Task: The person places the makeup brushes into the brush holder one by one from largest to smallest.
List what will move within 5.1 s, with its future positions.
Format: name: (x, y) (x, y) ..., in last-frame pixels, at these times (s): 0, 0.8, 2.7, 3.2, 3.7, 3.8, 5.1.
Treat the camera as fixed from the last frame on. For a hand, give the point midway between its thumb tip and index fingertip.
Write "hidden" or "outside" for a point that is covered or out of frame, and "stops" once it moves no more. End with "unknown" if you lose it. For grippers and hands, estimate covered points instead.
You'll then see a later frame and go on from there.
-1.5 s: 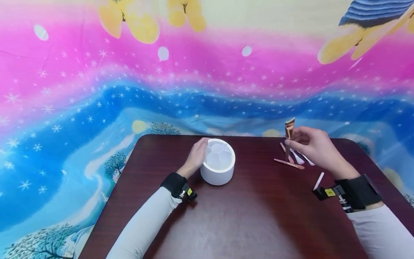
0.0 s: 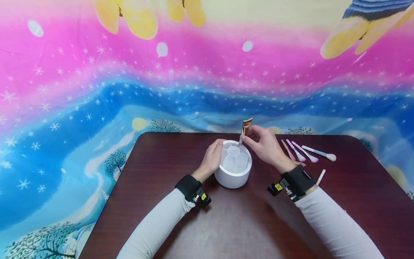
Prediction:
wide gold makeup brush: (244, 132) (233, 142) stops
light blue makeup brush: (320, 153) (320, 153) hidden (322, 149) (302, 132) (301, 132) (242, 138)

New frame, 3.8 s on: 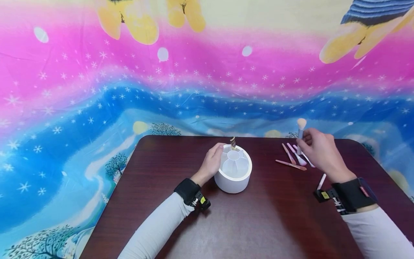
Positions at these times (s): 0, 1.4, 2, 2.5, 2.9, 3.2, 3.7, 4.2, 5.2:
light blue makeup brush: (301, 135) (242, 142) (239, 151) stops
larger pink fluffy brush: (307, 159) (307, 159) (307, 159) (303, 154) (300, 151) (298, 149) (306, 156) (324, 171) (298, 140)
right hand: (302, 138) (243, 147) (247, 147) (271, 138) (292, 143) (304, 151) (315, 160) (327, 168) (301, 140)

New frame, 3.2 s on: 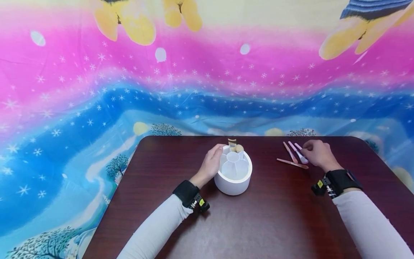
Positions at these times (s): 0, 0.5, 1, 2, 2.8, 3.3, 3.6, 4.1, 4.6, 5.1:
larger pink fluffy brush: (299, 147) (307, 154) (326, 169) (299, 139) (268, 135) (256, 143) (251, 148) (247, 155) stops
right hand: (305, 149) (317, 158) (329, 166) (301, 138) (269, 137) (259, 146) (252, 152) (257, 151) (293, 145) (300, 155)

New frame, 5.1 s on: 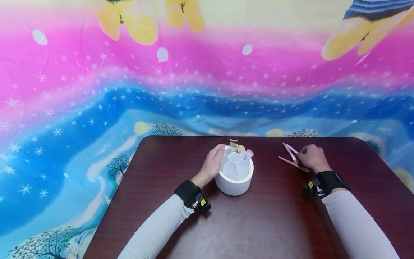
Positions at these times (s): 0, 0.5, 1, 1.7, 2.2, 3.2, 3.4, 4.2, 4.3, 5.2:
smaller pink fluffy brush: (294, 151) (310, 167) (318, 167) (297, 139) (263, 142) (244, 156) stops
slim peach makeup brush: (290, 153) (290, 153) (290, 153) (290, 153) (290, 153) (290, 153) (290, 153) (281, 165) (282, 167) (285, 160)
right hand: (301, 156) (316, 164) (321, 169) (300, 137) (266, 143) (275, 148) (287, 146) (286, 162) (287, 162) (287, 157)

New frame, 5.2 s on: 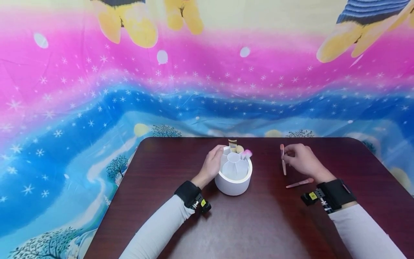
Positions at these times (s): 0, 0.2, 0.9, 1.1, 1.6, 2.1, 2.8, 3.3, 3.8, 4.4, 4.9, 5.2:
slim peach makeup brush: (283, 159) (278, 153) (250, 160) (246, 165) (245, 172) stops
slim peach makeup brush: (299, 183) (299, 183) (299, 183) (299, 183) (299, 183) (299, 183) (293, 186) (278, 179) (268, 153) (246, 164) (244, 170) (244, 170)
right hand: (285, 157) (280, 150) (255, 159) (250, 165) (269, 159) (301, 172) (291, 179) (278, 176) (270, 155) (248, 165) (265, 161) (294, 163)

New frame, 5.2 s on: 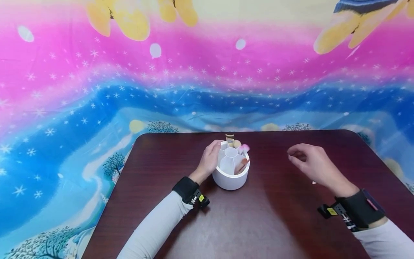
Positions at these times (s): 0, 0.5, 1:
thin white makeup brush: (315, 183) (325, 181) (315, 184)
right hand: (291, 157) (327, 179) (316, 185)

